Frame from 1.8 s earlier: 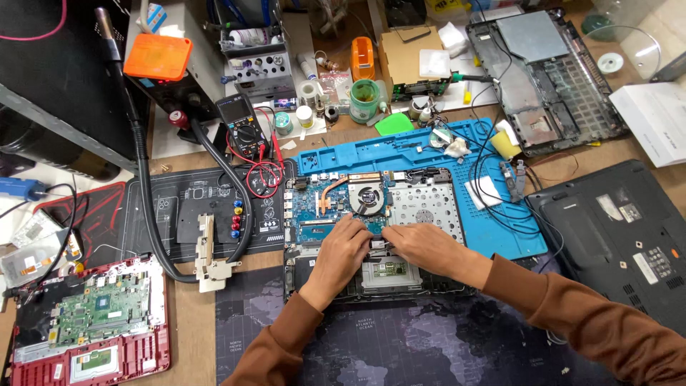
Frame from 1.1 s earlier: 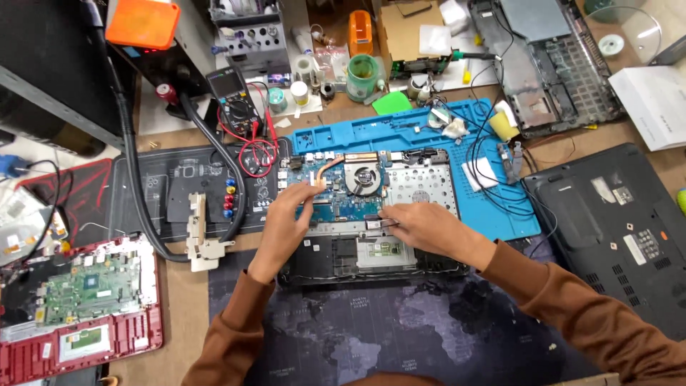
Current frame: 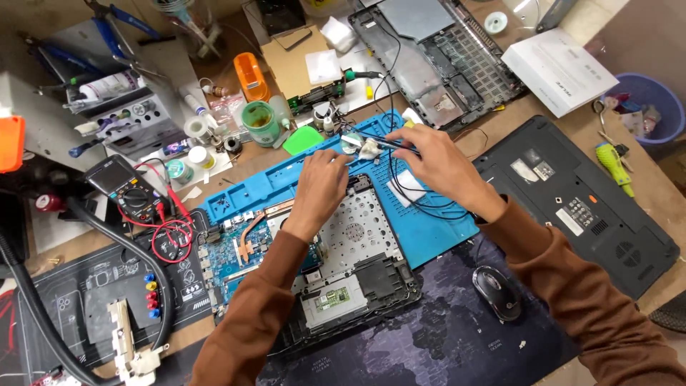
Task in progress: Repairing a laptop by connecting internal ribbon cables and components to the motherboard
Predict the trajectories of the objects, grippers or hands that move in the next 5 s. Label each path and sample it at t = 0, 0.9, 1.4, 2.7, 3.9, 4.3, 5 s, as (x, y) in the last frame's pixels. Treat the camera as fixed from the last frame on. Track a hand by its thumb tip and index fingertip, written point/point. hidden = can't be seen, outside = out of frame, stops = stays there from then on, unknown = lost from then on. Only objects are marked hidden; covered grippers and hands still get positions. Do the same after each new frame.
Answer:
black metal tweezers: (382, 140) (378, 137) (383, 136) (291, 243) (312, 226) (319, 221) (307, 231)
black ribbon cable: hidden hidden hidden (252, 231) (253, 258) (272, 259) (264, 254)
left hand: (345, 169)/(352, 163) (372, 176)/(369, 159) (365, 181)/(362, 164) (263, 260)/(258, 236) (226, 265)/(241, 248) (247, 266)/(263, 252) (283, 259)/(280, 233)
right hand: (394, 155)/(386, 139) (402, 147)/(397, 146) (405, 148)/(398, 142) (301, 249)/(289, 238) (323, 226)/(310, 217) (306, 250)/(302, 238) (287, 253)/(286, 254)

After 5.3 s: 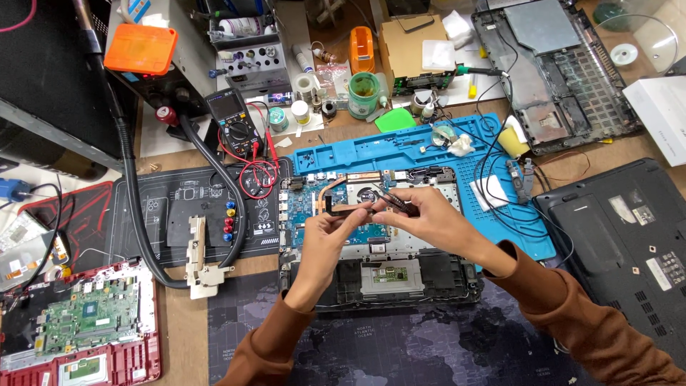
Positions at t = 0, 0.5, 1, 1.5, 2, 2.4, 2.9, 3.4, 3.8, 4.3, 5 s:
black metal tweezers: (396, 203) (391, 207) (386, 208) (388, 208) (388, 210) (391, 213) (395, 239) (412, 252) (411, 258) stops
black ribbon cable: (343, 212) (326, 204) (330, 209) (331, 211) (334, 211) (341, 211) (349, 241) (369, 254) (371, 262) stops
left hand: (368, 212)/(373, 201) (342, 204)/(347, 193) (346, 210)/(352, 198) (346, 210)/(353, 199) (348, 212)/(350, 196) (335, 217)/(298, 190) (352, 262)/(349, 260) (389, 280)/(389, 271) (379, 278)/(378, 280) (377, 279)/(378, 279) (383, 284)/(386, 277)
right hand: (375, 218)/(371, 215) (394, 211)/(380, 197) (386, 214)/(378, 206) (388, 211)/(378, 206) (390, 211)/(380, 209) (395, 215)/(387, 210) (398, 242)/(392, 237) (420, 255)/(414, 249) (420, 261)/(416, 257) (418, 261)/(413, 259) (418, 263)/(416, 263)

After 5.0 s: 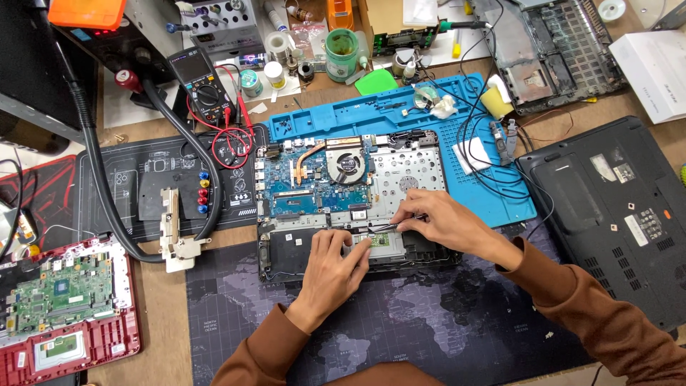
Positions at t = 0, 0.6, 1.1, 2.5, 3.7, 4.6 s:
black metal tweezers: (390, 224) (391, 225) (389, 225) (354, 203) (349, 210) (349, 210)
black ribbon cable: (353, 231) (355, 230) (356, 231) (328, 228) stops
left hand: (365, 250)/(368, 243) (371, 252)/(369, 240) (369, 249)/(370, 238) (293, 195)/(301, 188) (298, 198)/(307, 192) (298, 197)/(307, 193)
right hand: (399, 227)/(398, 227) (394, 226)/(393, 226) (394, 227)/(395, 227) (358, 212)/(349, 201) (367, 217)/(352, 212) (368, 217)/(353, 214)

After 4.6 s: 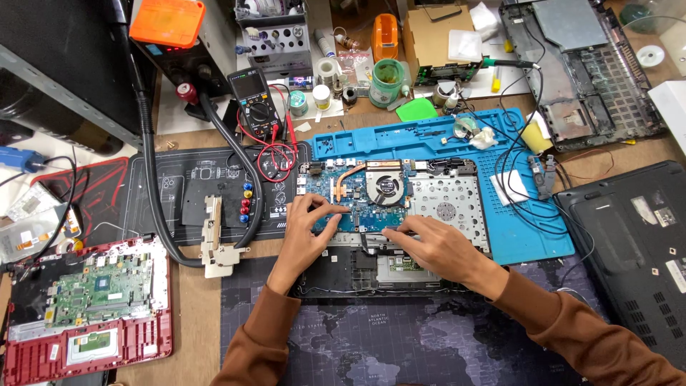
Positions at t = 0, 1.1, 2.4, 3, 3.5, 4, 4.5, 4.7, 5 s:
black metal tweezers: (386, 232) (387, 241) (383, 240) (385, 239) (386, 234) (384, 228) (353, 232) (334, 235) (324, 236)
left hand: (339, 216)/(347, 212) (355, 230)/(360, 219) (360, 231)/(362, 226) (366, 247)/(367, 233) (355, 238)/(364, 232) (343, 218)/(357, 213) (294, 227)/(312, 218) (290, 226)/(307, 218) (287, 227)/(306, 220)
right hand: (404, 241)/(390, 236) (400, 249)/(393, 245) (402, 246)/(391, 243) (402, 244)/(391, 241) (405, 242)/(392, 240) (404, 236)/(393, 231) (371, 239)/(365, 233) (353, 242)/(347, 237) (344, 243)/(334, 237)

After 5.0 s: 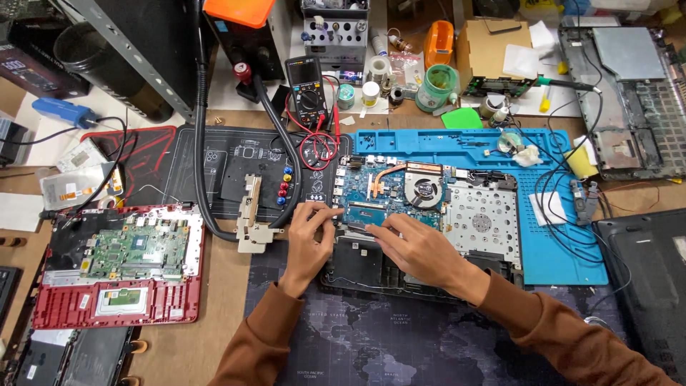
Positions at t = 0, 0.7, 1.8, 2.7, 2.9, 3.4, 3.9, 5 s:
left hand: (324, 215)/(343, 211) (319, 217)/(341, 216) (324, 212)/(343, 211) (339, 222)/(338, 224) (338, 221)/(338, 222) (332, 221)/(330, 221) (333, 224)/(333, 225) (338, 223)/(335, 225)

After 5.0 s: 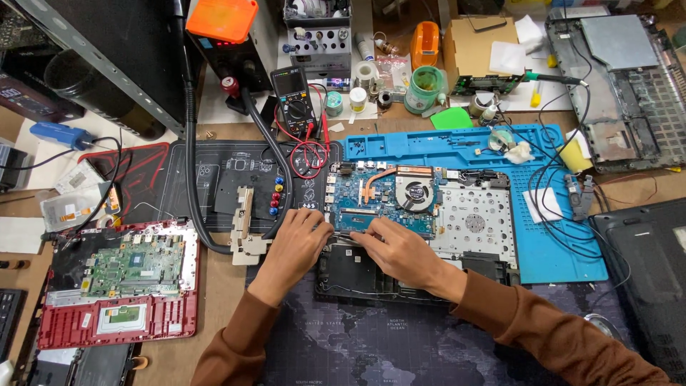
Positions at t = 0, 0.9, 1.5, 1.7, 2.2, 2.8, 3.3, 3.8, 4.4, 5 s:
black metal tweezers: (347, 236) (358, 234) (362, 228) (376, 223) (478, 196) (505, 203) (519, 203) (525, 208) (468, 194) (419, 189)
left hand: (330, 231)/(327, 234) (322, 233)/(326, 234) (322, 235)/(329, 231) (327, 233)/(328, 233) (348, 222)/(336, 205) (350, 220)/(344, 206) (354, 218)/(353, 209) (368, 237)/(371, 230) (355, 225)/(357, 215) (349, 206)/(352, 197)
right hand: (362, 240)/(355, 242) (376, 241)/(369, 239) (377, 239)/(372, 234) (390, 235)/(386, 227) (484, 206)/(481, 212) (513, 214)/(501, 221) (523, 212)/(504, 223) (528, 217)/(513, 227) (479, 205)/(468, 212) (424, 198)/(418, 199)

